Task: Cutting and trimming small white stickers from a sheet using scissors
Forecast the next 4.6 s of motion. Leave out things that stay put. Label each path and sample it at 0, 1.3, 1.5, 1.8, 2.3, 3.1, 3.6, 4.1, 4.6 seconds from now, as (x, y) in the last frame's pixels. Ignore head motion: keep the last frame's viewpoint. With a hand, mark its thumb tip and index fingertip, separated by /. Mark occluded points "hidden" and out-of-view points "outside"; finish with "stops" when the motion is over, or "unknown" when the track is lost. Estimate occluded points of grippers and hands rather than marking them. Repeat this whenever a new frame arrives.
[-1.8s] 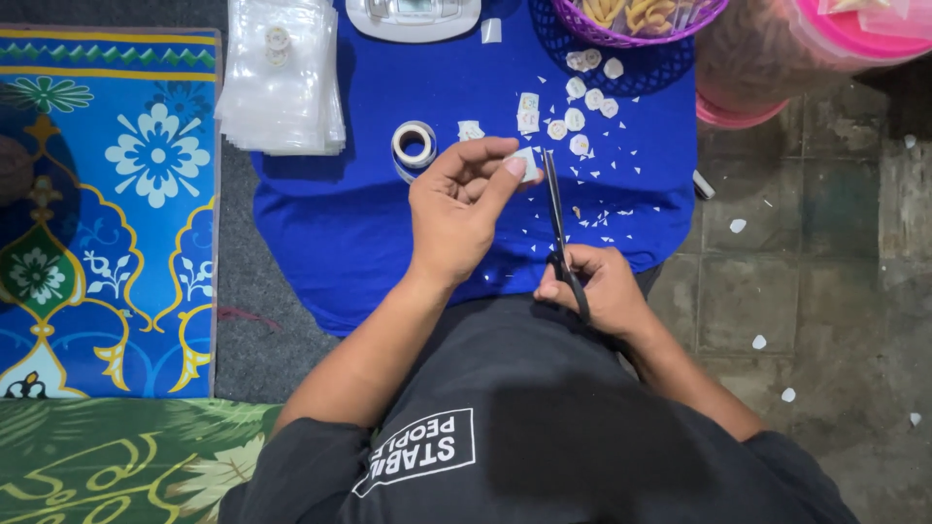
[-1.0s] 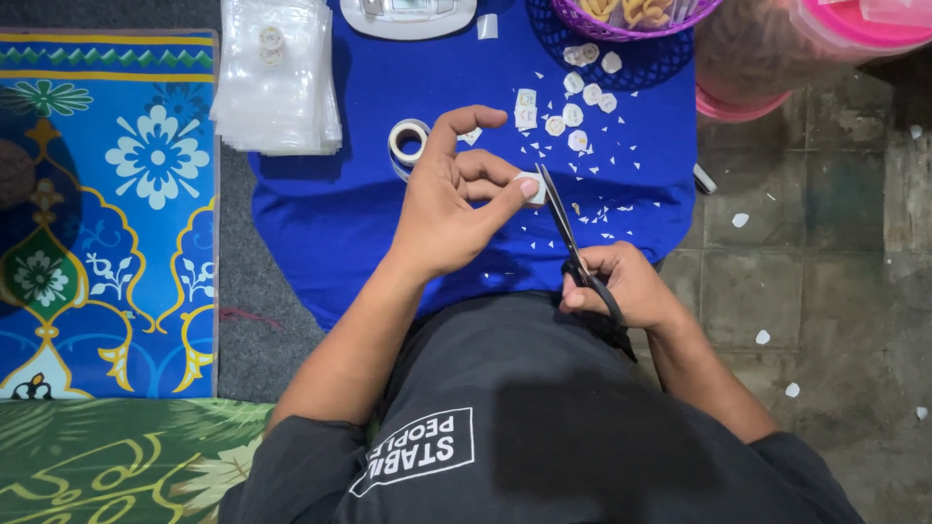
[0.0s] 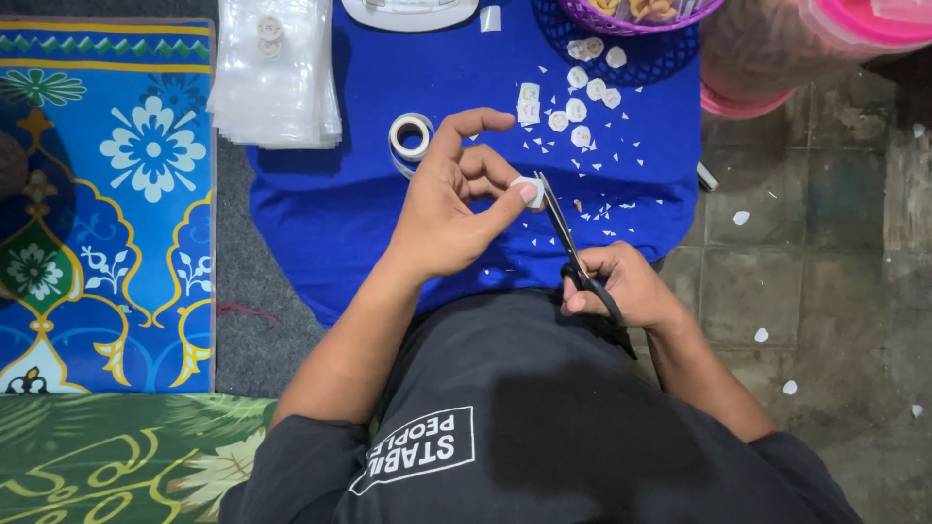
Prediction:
black-handled scissors: (574, 258) (570, 244) (560, 248) (552, 249) (556, 245) (566, 267) (562, 262) (554, 249) (554, 252)
small white sticker: (529, 192) (532, 160) (526, 159) (518, 161) (516, 155) (540, 81) stops
small white sticker: (469, 126) (469, 126) (469, 126) (469, 126) (469, 126) (469, 126) (472, 129) (510, 157) (514, 167)
left hand: (525, 189)/(506, 121) (526, 158)/(522, 148) (517, 153)/(514, 147) (505, 157)/(503, 150) (505, 152)/(499, 144) (470, 131)/(445, 116) (464, 133)/(457, 123) (521, 172)/(507, 155) (519, 184)/(508, 169)
right hand: (562, 312)/(574, 302) (548, 289)/(551, 280) (540, 293)/(543, 283) (529, 291)/(535, 285) (534, 283)/(547, 284) (551, 272)/(580, 276) (544, 269)/(575, 275) (535, 294)/(543, 281) (538, 302)/(551, 297)

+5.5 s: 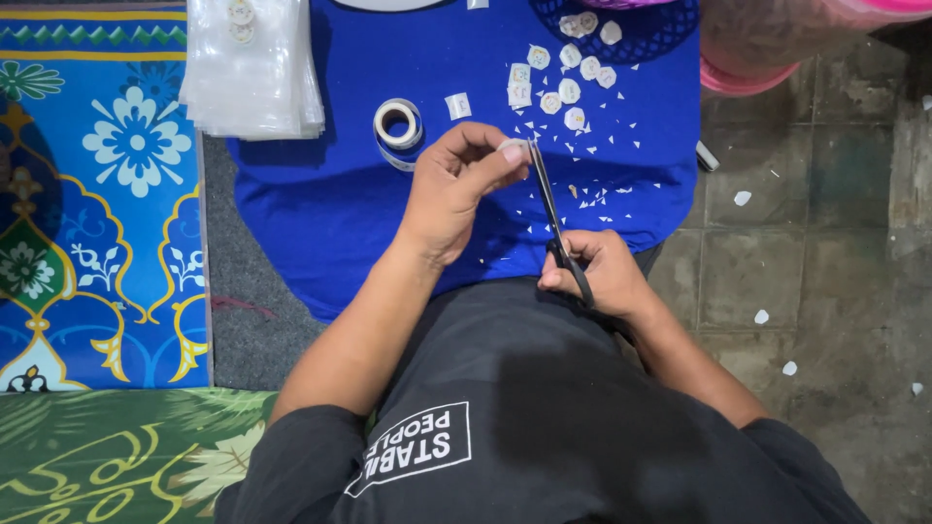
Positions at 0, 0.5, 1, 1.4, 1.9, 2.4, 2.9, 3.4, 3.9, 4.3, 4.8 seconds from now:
black-handled scissors: (558, 237) (558, 238) (557, 239) (558, 236) (558, 231) (550, 232) (556, 227) (540, 233) (522, 240) (519, 238) (607, 228)
small white sticker: (514, 148) (518, 155) (521, 163) (513, 160) (514, 150) (520, 150) (504, 149) (499, 140) (487, 138) (487, 140) (555, 53)
left hand: (515, 155)/(506, 147) (518, 157)/(511, 149) (525, 166)/(513, 156) (522, 163)/(513, 145) (509, 150)/(495, 147) (516, 155)/(502, 151) (497, 146)/(492, 136) (491, 141)/(486, 142) (476, 147)/(480, 141) (477, 151)/(481, 146) (551, 53)/(537, 51)
right hand: (536, 285)/(549, 278) (537, 287)/(549, 278) (537, 291)/(550, 282) (536, 285)/(552, 281) (534, 281)/(542, 270) (525, 279)/(538, 274) (530, 274)/(544, 272) (519, 273)/(528, 272) (509, 274)/(513, 279) (506, 273)/(509, 280) (578, 242)/(589, 258)

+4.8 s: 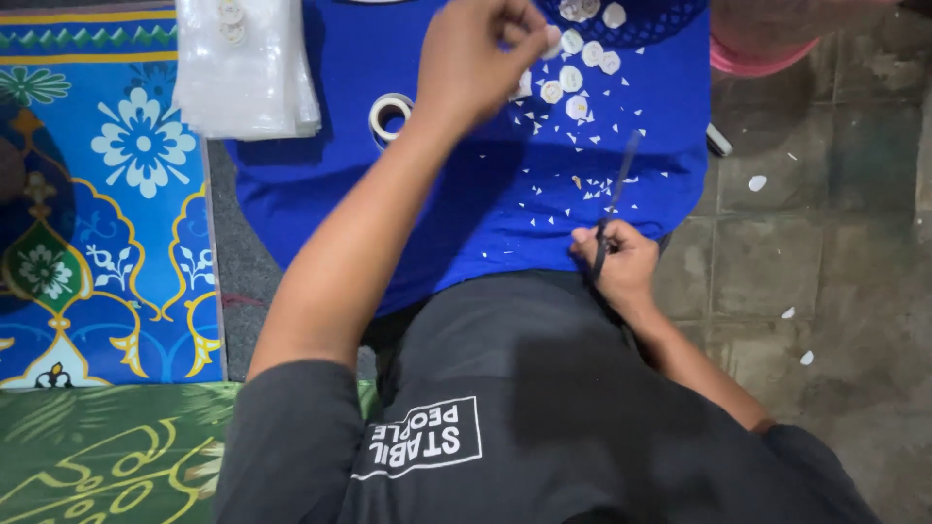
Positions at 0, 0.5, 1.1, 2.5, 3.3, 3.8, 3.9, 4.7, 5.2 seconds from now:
black-handled scissors: (607, 218) (586, 246) (567, 218) (563, 214) (551, 211) (552, 212) (551, 212) (542, 217) (565, 205)
small white sticker: (549, 41) (525, 40) stops
small white sticker: (455, 96) (460, 94) (547, 137) (528, 130) (517, 132) (520, 143) (517, 144) (510, 150) (518, 153)
left hand: (545, 40)/(531, 39) (451, 96)/(440, 77) (540, 139)/(532, 127) (519, 130)/(506, 130) (508, 138)/(500, 141) (508, 146)/(499, 148) (508, 148)/(498, 150) (506, 150)/(496, 146) (509, 150)/(504, 138)
right hand: (578, 234)/(590, 249) (562, 241)/(585, 250) (550, 267)/(547, 248) (540, 263)/(539, 251) (526, 258)/(528, 249) (527, 260)/(531, 250) (526, 264)/(530, 253) (518, 267)/(535, 264) (529, 247)/(540, 247)

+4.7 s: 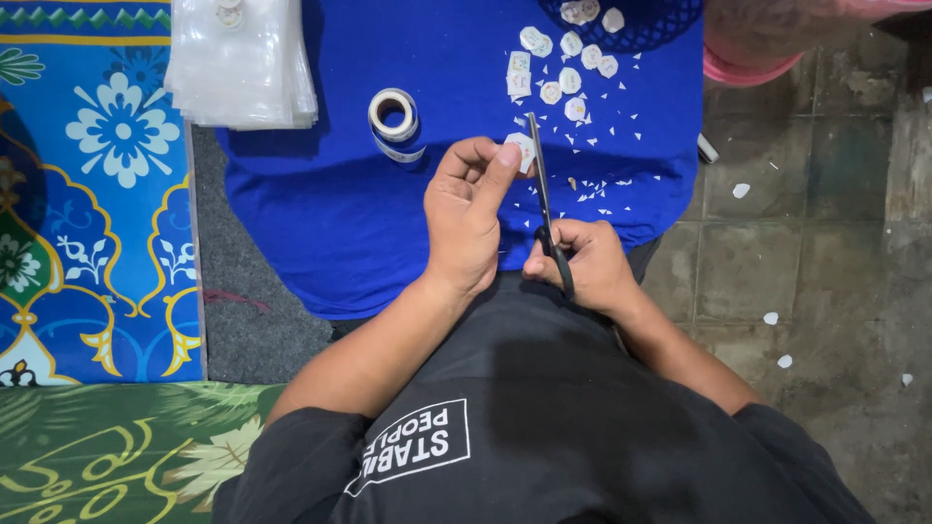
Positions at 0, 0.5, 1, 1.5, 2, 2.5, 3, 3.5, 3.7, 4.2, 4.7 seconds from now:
black-handled scissors: (546, 218) (570, 207) (545, 214) (538, 212) (540, 210) (547, 211) (540, 212) (539, 214) (538, 214) (575, 200) (599, 223)
small white sticker: (520, 150) (526, 154) (522, 143) (524, 146) (516, 152) (517, 154) (509, 143) (514, 146) (515, 148) (535, 112) (523, 38)
left hand: (516, 150)/(505, 146) (518, 150)/(512, 138) (510, 140)/(502, 136) (515, 149)/(503, 144) (513, 147)/(507, 126) (508, 148)/(491, 151) (504, 148)/(485, 136) (511, 153)/(504, 143) (512, 154)/(506, 145) (535, 126)/(512, 119) (518, 42)/(509, 29)
right hand: (521, 269)/(537, 266) (533, 249)/(542, 248) (517, 256)/(519, 248) (511, 255)/(515, 256) (512, 250)/(521, 259) (517, 251)/(522, 251) (510, 262)/(513, 249) (514, 262)/(517, 254) (511, 263)/(519, 258) (545, 232)/(551, 239) (569, 239)/(584, 253)

